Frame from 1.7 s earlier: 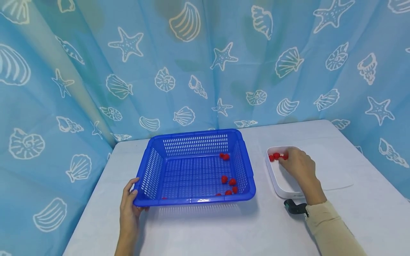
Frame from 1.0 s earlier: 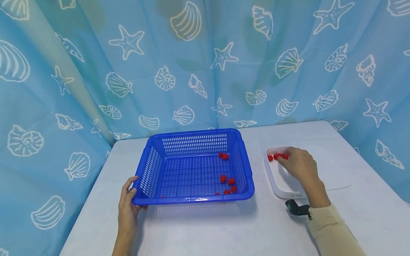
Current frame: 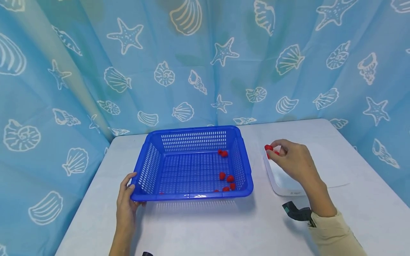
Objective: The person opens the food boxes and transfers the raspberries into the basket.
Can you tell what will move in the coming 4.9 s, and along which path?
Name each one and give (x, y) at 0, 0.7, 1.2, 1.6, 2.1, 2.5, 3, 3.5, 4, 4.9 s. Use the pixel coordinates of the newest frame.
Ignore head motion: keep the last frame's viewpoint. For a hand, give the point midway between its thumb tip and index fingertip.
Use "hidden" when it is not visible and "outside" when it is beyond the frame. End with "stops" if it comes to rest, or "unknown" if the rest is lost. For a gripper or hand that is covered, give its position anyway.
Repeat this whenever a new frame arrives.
red raspberry: (268, 148) (257, 152) (251, 155) (249, 155) (242, 161) (238, 165) (219, 184) stops
right hand: (271, 149) (261, 153) (254, 157) (251, 158) (244, 163) (242, 166) (259, 153) (273, 147) (274, 148) (269, 152)

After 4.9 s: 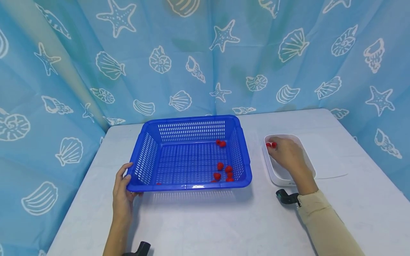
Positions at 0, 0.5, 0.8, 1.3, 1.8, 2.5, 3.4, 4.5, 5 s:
red raspberry: (268, 145) (269, 145) (269, 146) (270, 145) (269, 140) (258, 140) (248, 144) (241, 148) (172, 166)
right hand: (269, 144) (271, 145) (272, 146) (273, 145) (274, 140) (263, 141) (253, 146) (246, 150) (251, 147)

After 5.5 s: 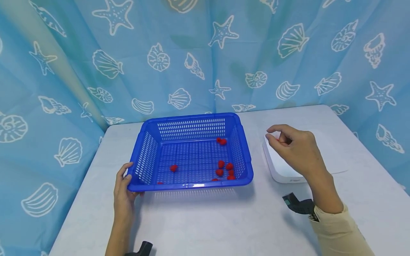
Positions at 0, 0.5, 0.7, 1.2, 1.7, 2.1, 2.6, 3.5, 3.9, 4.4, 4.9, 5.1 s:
red raspberry: (276, 141) (276, 141) (276, 141) (276, 141) (276, 141) (276, 141) (277, 140) (272, 144) (275, 141) (274, 136) (268, 135) (267, 135)
right hand: (270, 135) (286, 129) (285, 131) (282, 136) (279, 140) (279, 142) (279, 142) (275, 145) (278, 142) (278, 138) (273, 136) (272, 136)

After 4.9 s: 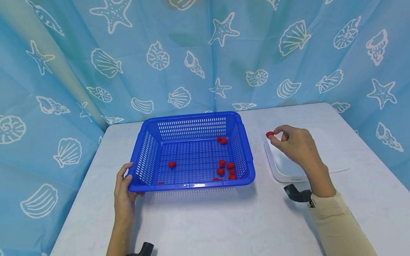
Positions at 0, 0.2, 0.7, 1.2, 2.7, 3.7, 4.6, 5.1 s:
red raspberry: (270, 134) (269, 134) (265, 136) (259, 137) (243, 148) (225, 177) stops
right hand: (274, 135) (273, 136) (269, 137) (264, 140) (247, 150) (269, 136) (285, 136) (287, 140)

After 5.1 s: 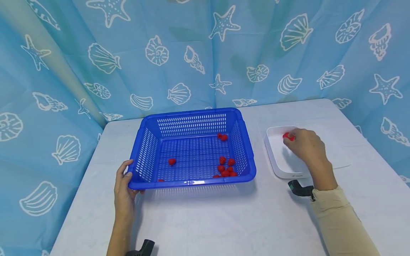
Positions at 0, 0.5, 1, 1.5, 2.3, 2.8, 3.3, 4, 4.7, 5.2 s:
red raspberry: (291, 138) (291, 140) (284, 142) (278, 143) (274, 141) (275, 141) (276, 136) (269, 133) (260, 135) (253, 140)
right hand: (288, 137) (287, 141) (286, 143) (286, 143) (278, 142) (278, 143) (278, 137) (271, 135) (263, 138) (255, 143)

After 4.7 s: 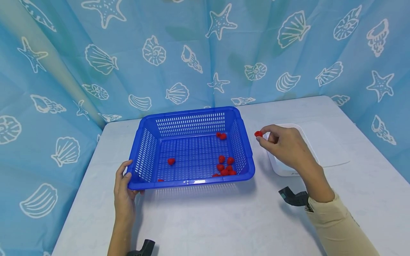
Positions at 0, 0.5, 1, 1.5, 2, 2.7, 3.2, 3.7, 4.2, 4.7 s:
red raspberry: (259, 134) (251, 139) (244, 143) (225, 164) stops
right hand: (261, 137) (253, 142) (246, 147) (252, 143) (271, 132) (287, 128) (286, 131) (286, 133) (285, 136) (281, 141)

